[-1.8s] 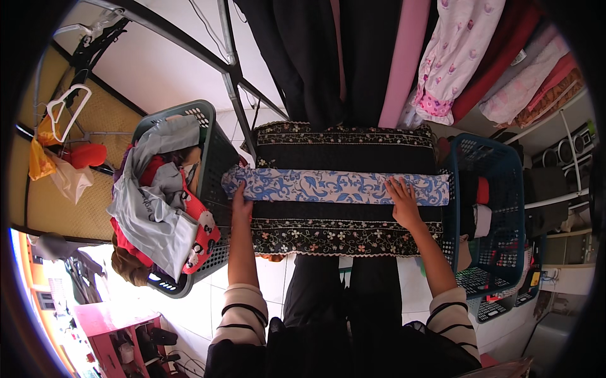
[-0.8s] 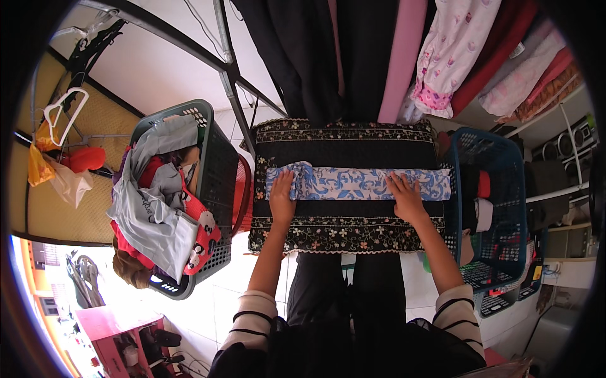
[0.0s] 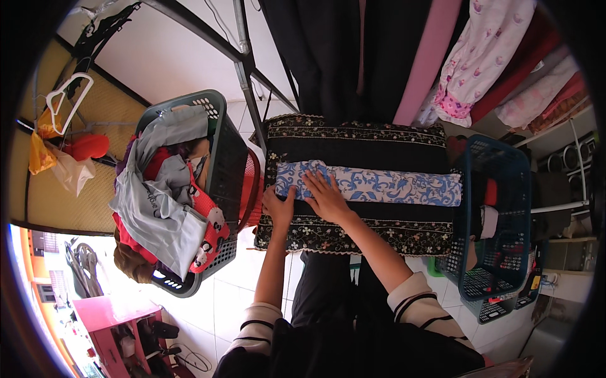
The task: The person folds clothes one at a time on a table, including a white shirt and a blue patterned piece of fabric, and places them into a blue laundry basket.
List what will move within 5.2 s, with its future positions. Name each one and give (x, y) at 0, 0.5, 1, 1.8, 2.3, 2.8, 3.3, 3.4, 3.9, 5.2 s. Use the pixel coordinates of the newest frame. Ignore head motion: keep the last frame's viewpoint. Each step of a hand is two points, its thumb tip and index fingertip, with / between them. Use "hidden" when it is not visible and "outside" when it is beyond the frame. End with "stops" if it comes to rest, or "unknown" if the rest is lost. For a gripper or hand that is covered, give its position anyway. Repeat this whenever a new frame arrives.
blue and white patterned fabric: (367, 185) (381, 186) (399, 186) (408, 187) (385, 187) (391, 187) (392, 192) (394, 192) (399, 193) (413, 201)
left hand: (292, 190)/(276, 187) (324, 196)/(310, 184) (350, 209)/(341, 157) (354, 199)/(354, 163) (345, 194)/(322, 172) (370, 217)/(369, 175) (363, 209)/(371, 167) (365, 209)/(376, 169) (366, 213)/(380, 173) (376, 187)/(396, 199)
right hand: (306, 198)/(304, 176) (326, 174)/(324, 169) (365, 179)/(368, 174) (357, 195)/(368, 174) (348, 192)/(354, 174) (376, 184)/(378, 180) (400, 188)/(401, 172) (400, 194)/(399, 179) (420, 186)/(428, 176) (420, 211)/(422, 197)

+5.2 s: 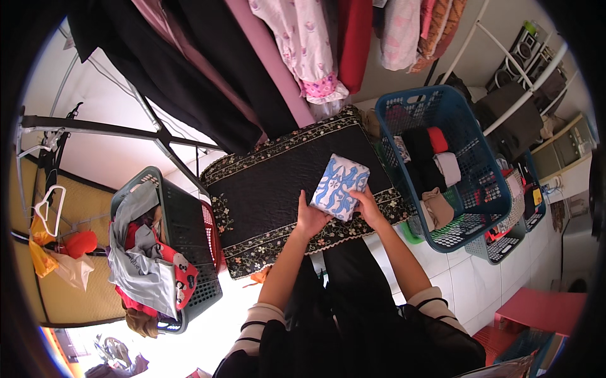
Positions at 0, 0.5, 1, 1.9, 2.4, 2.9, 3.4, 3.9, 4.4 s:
blue and white patterned fabric: (340, 186) (376, 208) (449, 181) (448, 203) (451, 203) (453, 203) stops
pale grey-white shirt: (140, 260) (140, 260) (140, 260) (140, 260) (140, 260) (140, 260) (140, 260) (140, 260) (136, 272)
left hand: (303, 188)/(331, 190) (366, 209)/(362, 197) (431, 188)/(422, 163) (434, 211)/(440, 190) (435, 210)/(440, 192) (434, 206)/(437, 194) (303, 203)/(296, 190) (274, 224)/(256, 213) (172, 281)/(156, 277)
right hand: (351, 192)/(354, 178) (387, 216)/(397, 202) (458, 191)/(462, 189) (455, 202)/(464, 209) (448, 206)/(460, 210) (443, 204)/(457, 211) (364, 187)/(367, 168) (335, 197)/(334, 178) (218, 253)/(205, 244)

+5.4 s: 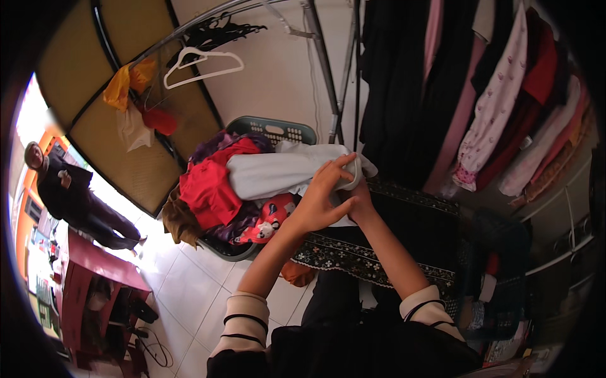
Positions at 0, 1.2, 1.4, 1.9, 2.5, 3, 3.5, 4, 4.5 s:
pale grey-white shirt: (294, 170) (426, 216) (405, 228) (402, 229) (454, 157) (400, 213) (402, 207) (382, 229) (382, 229)
left hand: (351, 198)/(351, 183) (387, 198)/(387, 186) (369, 216)/(367, 207) (380, 222)/(387, 211) (399, 129)/(396, 122) (350, 219)/(343, 225) (339, 195)/(348, 193) (315, 218)/(316, 221) (371, 199)/(369, 182)
right hand: (342, 169)/(334, 161) (389, 212)/(390, 184) (384, 239)/(387, 212) (422, 240)/(422, 230) (461, 196)/(471, 185) (410, 251)/(413, 243) (414, 242)/(420, 224) (402, 289)/(409, 282) (425, 240)/(433, 234)

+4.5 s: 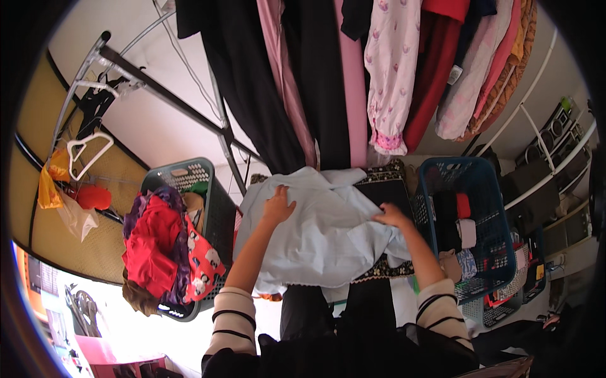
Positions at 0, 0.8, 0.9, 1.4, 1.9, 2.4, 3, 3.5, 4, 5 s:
pale grey-white shirt: (320, 227) (329, 207) (326, 200) (324, 216) (317, 209) (331, 221) (331, 221) (325, 212) (332, 206) (332, 210)
left hand: (293, 204)/(285, 187) (238, 143)/(241, 144) (244, 140)/(240, 140) (253, 252)/(239, 244) (233, 245)/(237, 241) (254, 274)/(256, 269) (245, 275)/(251, 270) (233, 242)/(238, 237) (250, 237)/(245, 231) (245, 247)/(240, 248)
right hand: (372, 217)/(379, 206) (396, 167)/(402, 157) (391, 154)/(398, 140) (401, 226)/(416, 215) (430, 191)/(430, 196) (424, 235)/(429, 229) (395, 255)/(393, 242) (411, 229)/(414, 226) (418, 226)/(427, 216) (424, 222)/(428, 217)

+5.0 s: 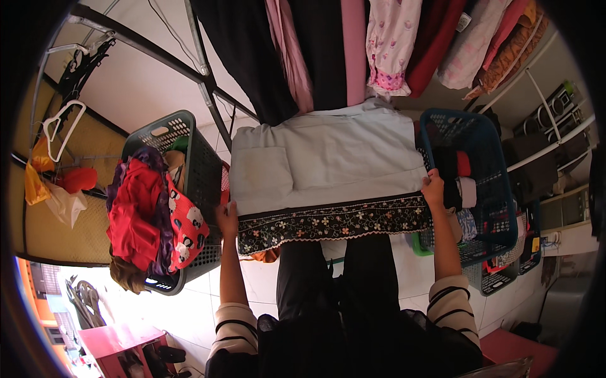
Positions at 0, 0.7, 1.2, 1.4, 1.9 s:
left hand: (233, 203)/(229, 206) (241, 209)/(246, 191) (241, 226)/(244, 205) (241, 227)/(244, 207) (268, 210)/(256, 191)
right hand: (426, 177)/(430, 172) (411, 179)/(404, 168) (415, 198)/(407, 183) (413, 201)/(406, 187) (387, 194)/(394, 175)

